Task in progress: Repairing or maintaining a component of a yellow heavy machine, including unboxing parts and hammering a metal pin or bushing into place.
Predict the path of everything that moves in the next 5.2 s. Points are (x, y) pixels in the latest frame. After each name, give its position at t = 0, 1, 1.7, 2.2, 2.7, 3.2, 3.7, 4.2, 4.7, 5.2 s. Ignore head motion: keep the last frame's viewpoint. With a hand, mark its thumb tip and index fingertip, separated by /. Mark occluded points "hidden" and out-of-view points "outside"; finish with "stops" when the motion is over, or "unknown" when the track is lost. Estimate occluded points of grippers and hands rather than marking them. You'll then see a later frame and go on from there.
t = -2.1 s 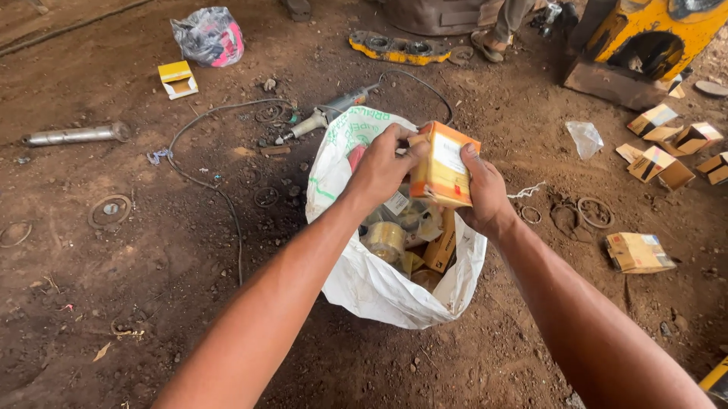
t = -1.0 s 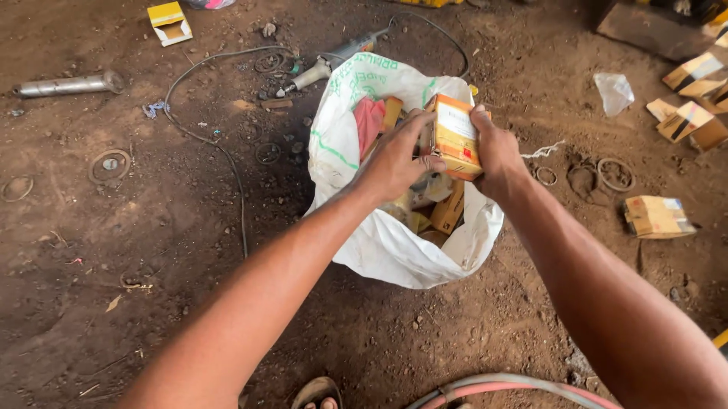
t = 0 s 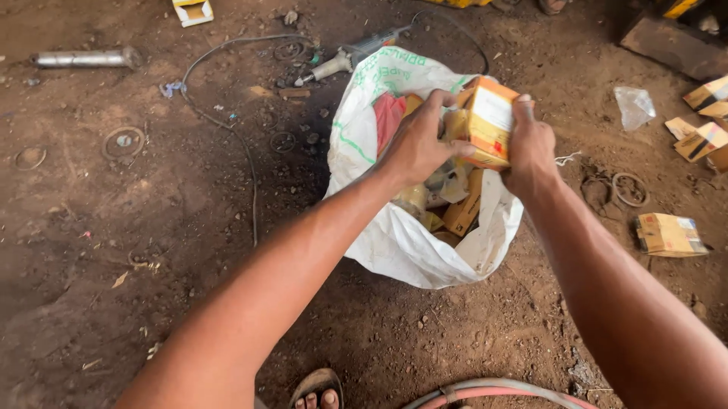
orange and yellow cardboard box: (482, 123) (488, 128) (457, 109) (478, 117) (455, 117) (435, 134) (434, 126) (453, 116) (493, 117) (454, 100)
left hand: (475, 146)/(453, 100) (468, 158)/(445, 102) (391, 96)/(424, 122) (426, 118)/(444, 133) (439, 102)/(444, 116) (425, 117)/(404, 123) (427, 113)/(401, 97) (415, 97)/(422, 106) (455, 135)/(469, 118) (434, 96)/(443, 103)
right hand: (526, 96)/(500, 123) (510, 95)/(506, 115) (493, 88)/(512, 88) (509, 77)/(504, 64) (457, 158)/(472, 78) (436, 161)/(448, 111) (430, 153)/(448, 106) (461, 125)/(466, 100) (520, 85)/(496, 102) (648, 92)/(593, 101)

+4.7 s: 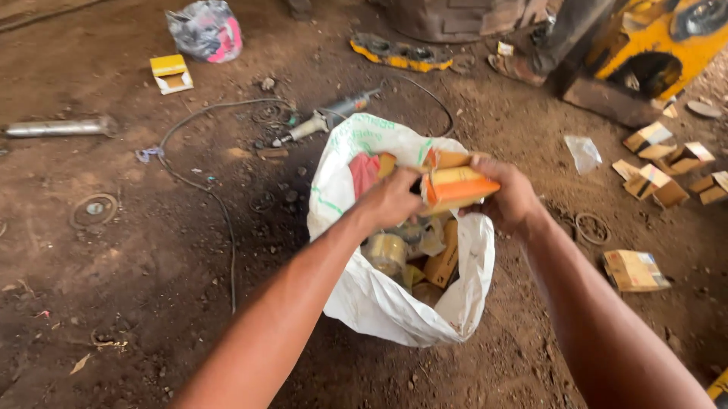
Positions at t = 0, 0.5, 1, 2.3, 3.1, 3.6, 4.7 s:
orange and yellow cardboard box: (457, 185) (420, 174) (478, 199) (617, 209) (563, 245) stops
white woven sack: (400, 233) (400, 233) (400, 233) (400, 233) (401, 220) (401, 225) (390, 216)
bare brass bushing: hidden hidden hidden (514, 177) (416, 218) stops
left hand: (425, 204)/(437, 187) (403, 171)/(412, 176) (469, 207)/(473, 214) (526, 181)/(514, 168) (368, 291)/(363, 280) (373, 327)/(363, 324) (349, 237)/(350, 231)
right hand: (477, 158)/(459, 170) (584, 162)/(541, 168) (502, 160)/(499, 166) (670, 198)/(649, 188) (472, 253)/(477, 260) (377, 261)/(368, 220) (410, 261)/(418, 251)

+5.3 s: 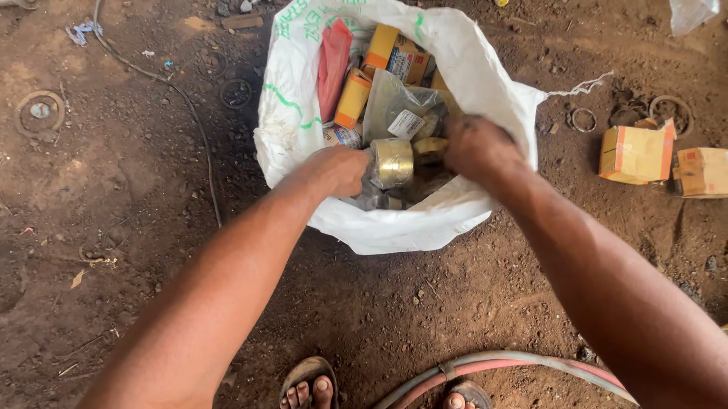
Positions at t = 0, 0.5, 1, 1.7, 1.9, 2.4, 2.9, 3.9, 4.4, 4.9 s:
bare brass bushing: (430, 151) (430, 151) (430, 151) (430, 151) (416, 149) (367, 90) (357, 137) (428, 153) (454, 118) (447, 137)
plastic-wrapped brass bushing: (391, 162) (391, 162) (391, 162) (391, 162) (391, 162) (391, 162) (391, 162) (391, 162) (391, 162) (375, 176)
plastic-wrapped brass bushing: hidden hidden hidden hidden hidden (450, 147) (412, 106) stops
plastic parts packet with yellow and black print: (400, 111) (400, 111) (377, 132) (350, 86) stops
left hand: (353, 181)/(352, 178) (412, 192)/(410, 135) (364, 149)/(367, 124) (399, 177)/(419, 150) (415, 167)/(432, 146) (378, 69)/(370, 68) (386, 121)/(382, 118) (387, 202)/(366, 199) (375, 257)/(366, 254) (362, 164)/(357, 157)
right hand: (451, 147)/(452, 153) (470, 134)/(473, 104) (398, 151)/(387, 137) (465, 215)/(451, 208) (446, 204)/(463, 180) (486, 136)/(497, 128) (455, 131)/(437, 133) (433, 147)/(433, 117) (472, 102)/(459, 86) (468, 108)/(456, 107)

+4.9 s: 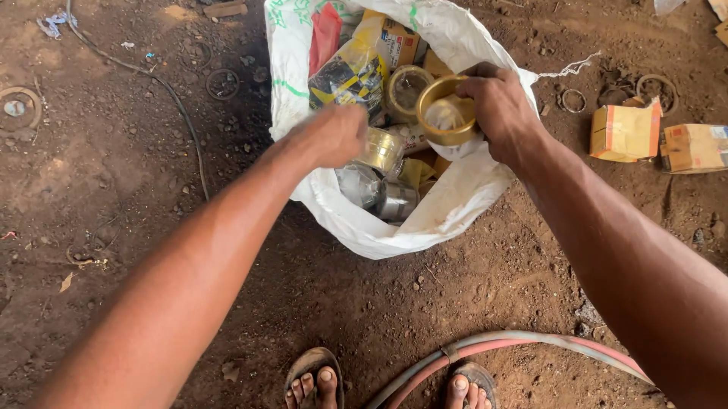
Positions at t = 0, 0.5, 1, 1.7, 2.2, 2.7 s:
bare brass bushing: (448, 110) (439, 131) (441, 185) stops
plastic-wrapped brass bushing: (381, 150) (372, 119) (433, 126) (388, 212) (410, 137) (414, 113)
plastic-wrapped brass bushing: (408, 92) (408, 92) (408, 92) (403, 109) (371, 71) (346, 76)
left hand: (363, 145)/(357, 138) (373, 123)/(367, 107) (419, 46)/(403, 64) (389, 89)/(388, 75) (345, 63)/(345, 48) (320, 58)/(315, 62)
right hand: (465, 85)/(453, 85) (441, 121)/(424, 94) (438, 136)/(444, 119) (416, 204)/(410, 178) (433, 149)/(422, 118) (436, 126)/(439, 91)

